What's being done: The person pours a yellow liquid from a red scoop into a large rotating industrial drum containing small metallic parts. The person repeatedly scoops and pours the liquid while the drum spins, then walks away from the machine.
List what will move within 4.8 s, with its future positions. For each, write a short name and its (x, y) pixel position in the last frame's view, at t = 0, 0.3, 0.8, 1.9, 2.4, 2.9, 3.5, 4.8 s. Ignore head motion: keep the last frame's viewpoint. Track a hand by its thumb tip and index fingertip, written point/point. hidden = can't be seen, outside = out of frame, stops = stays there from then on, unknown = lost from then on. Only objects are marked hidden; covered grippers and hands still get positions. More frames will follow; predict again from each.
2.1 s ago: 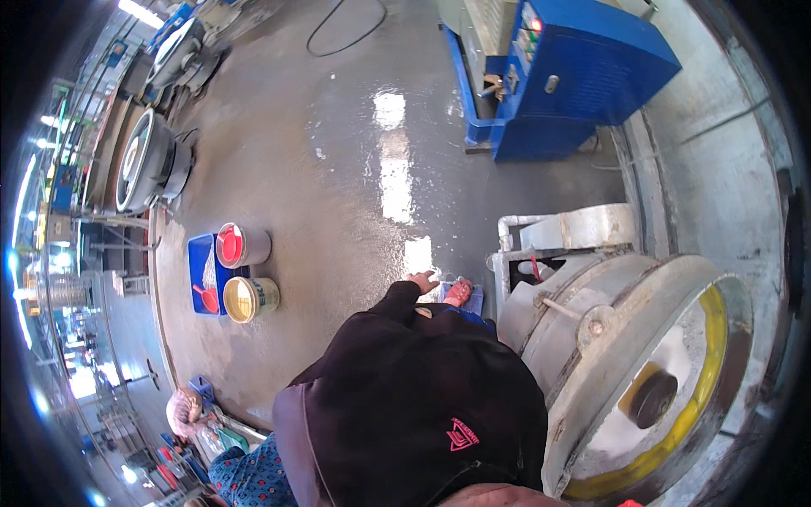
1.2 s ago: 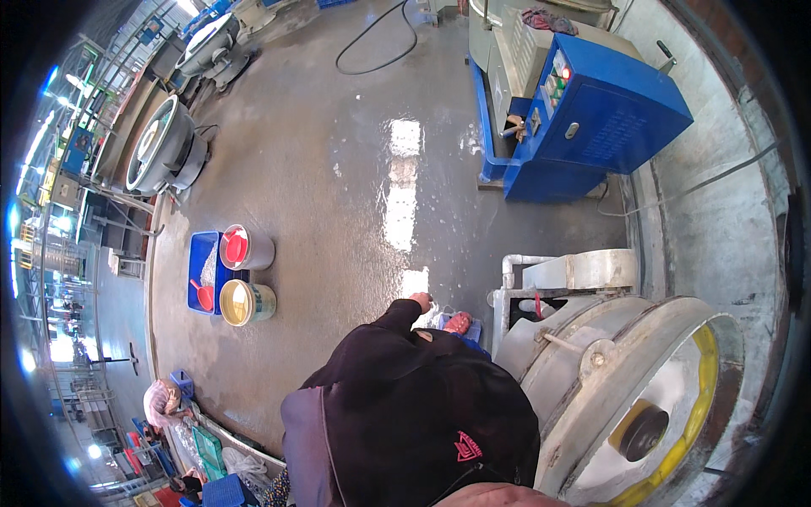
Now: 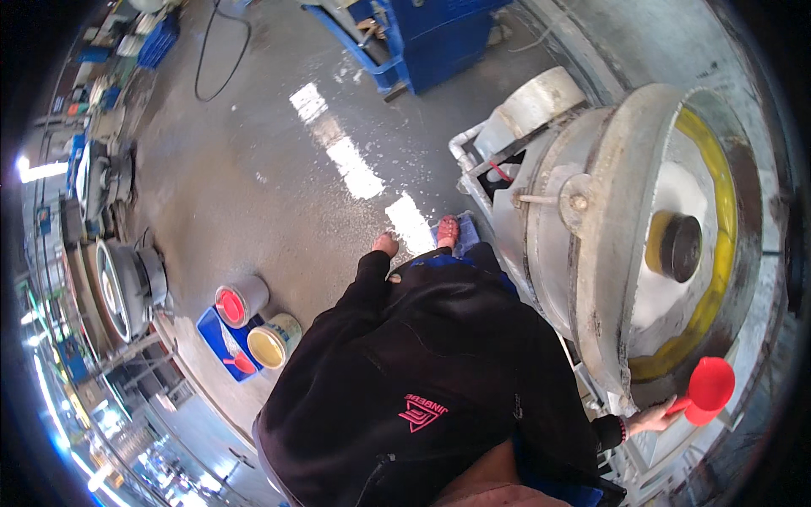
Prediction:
red plastic scoop: (707, 387) (703, 393) (701, 390) (697, 390) (696, 397) (694, 404) (704, 392) (705, 405)
red valve lever: (501, 171) (501, 171) hidden hidden (499, 199) (498, 187) hidden hidden
left hand: (394, 243)/(390, 238) (416, 231)/(411, 211) (489, 181)/(495, 165) (490, 189)/(486, 188) (490, 193)/(486, 193) (468, 213)/(473, 201) (507, 110)/(501, 102) (699, 164)/(714, 122)
right hand: (677, 396)/(686, 402) (668, 401)/(675, 406) (664, 403)/(677, 409) (666, 413)/(677, 417) (685, 404)/(695, 408) (663, 420)/(672, 422) (668, 397)/(680, 408) (672, 386)/(686, 403)

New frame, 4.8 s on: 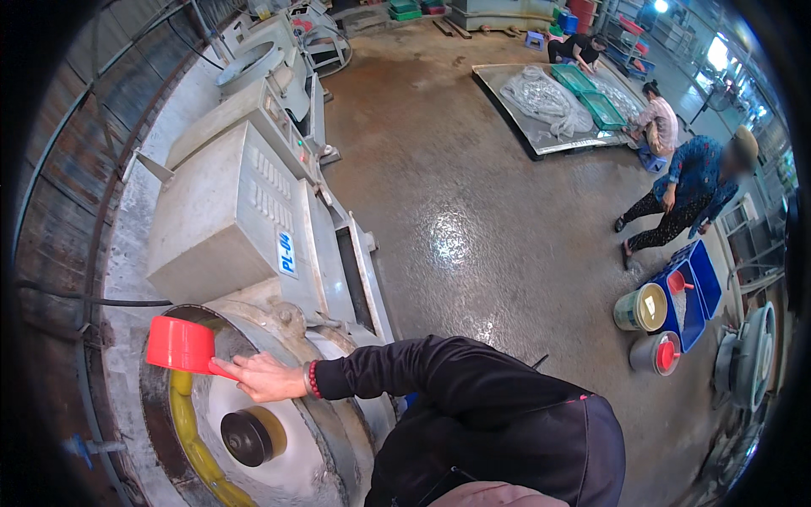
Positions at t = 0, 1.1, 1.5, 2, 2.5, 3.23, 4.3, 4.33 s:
red plastic scoop: (184, 347) (180, 338) (185, 339) (186, 374) (183, 365) (187, 372) stops
left hand: outside (236, 485)/(219, 496) outside outside outside stops

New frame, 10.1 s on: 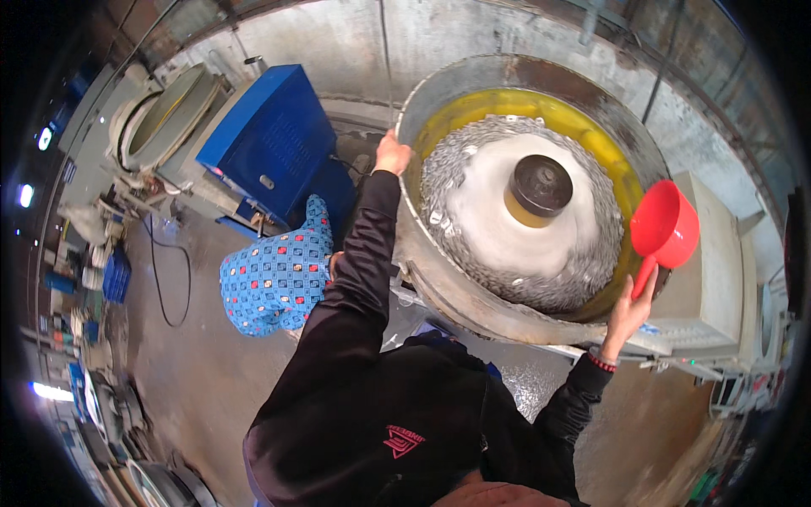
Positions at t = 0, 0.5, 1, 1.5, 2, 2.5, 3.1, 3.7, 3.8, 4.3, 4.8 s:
left hand: (407, 149)/(401, 134) (406, 153)/(401, 136) (406, 152)/(402, 136) (391, 144)/(392, 128) (426, 142)/(425, 127) (464, 148)/(464, 134) (403, 139)/(401, 126) (408, 154)/(401, 137) (406, 154)/(400, 137) (409, 154)/(401, 135) (407, 141)/(387, 117)

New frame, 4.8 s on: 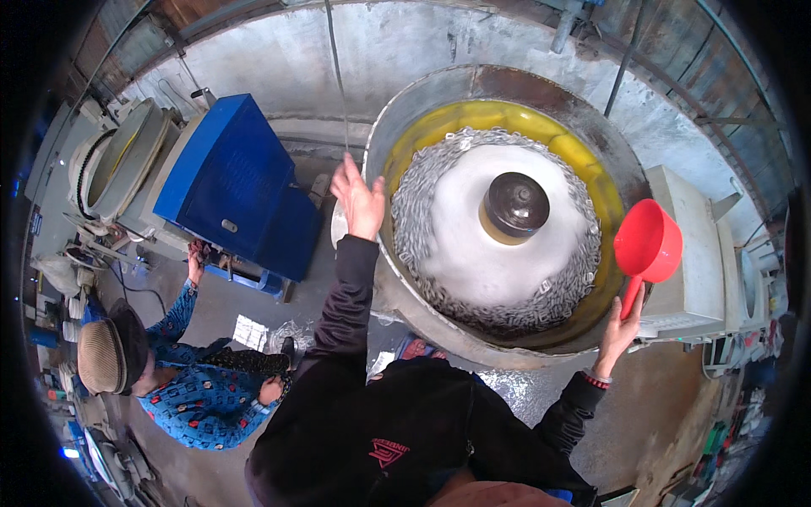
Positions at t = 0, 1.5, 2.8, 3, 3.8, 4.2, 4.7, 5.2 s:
red plastic scoop: (648, 245) (655, 249) (656, 246) (656, 245) (532, 126) (535, 139) (552, 142) (552, 136)
left hand: (374, 180)/(349, 156) outside (511, 118)/(502, 112) (445, 111)/(441, 105) (386, 132)/(378, 121) (385, 132)/(377, 123) (380, 130)/(378, 122) (407, 132)/(403, 130)
right hand: (620, 298)/(644, 283) (619, 302)/(645, 290) (621, 301)/(646, 289) (622, 299)/(646, 286) (540, 137)/(542, 140) (541, 148)/(542, 151) (562, 173)/(563, 163) (574, 167)/(568, 151)

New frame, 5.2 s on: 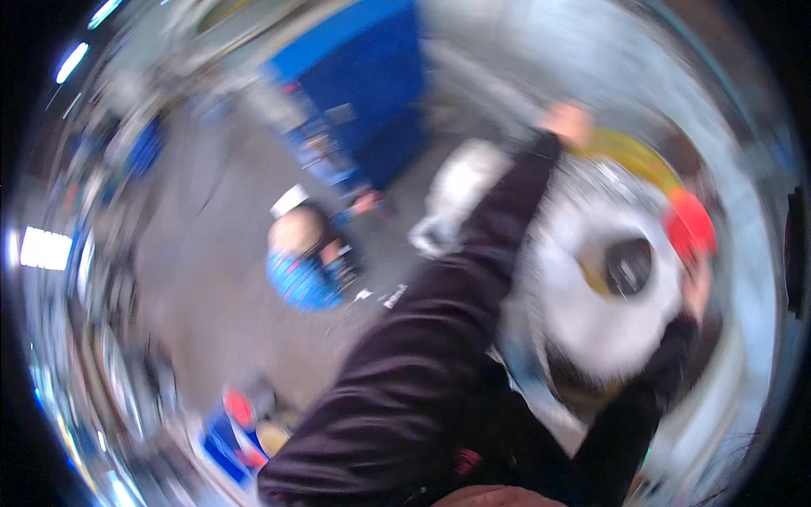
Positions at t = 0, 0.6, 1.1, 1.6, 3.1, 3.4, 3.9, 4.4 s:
red plastic scoop: (689, 228) (678, 226) (698, 255) (689, 227) (692, 226) (686, 220) (698, 225) (699, 233)
left hand: (580, 134)/(576, 128) (586, 126)/(582, 117) (569, 110)/(566, 106) stops
right hand: (689, 270)/(692, 251) (679, 265)/(684, 253) (694, 300)/(705, 280) (694, 253)/(693, 256) (699, 250)/(697, 252) (696, 238)/(695, 241) (693, 256)/(695, 249) (702, 255)/(699, 256)

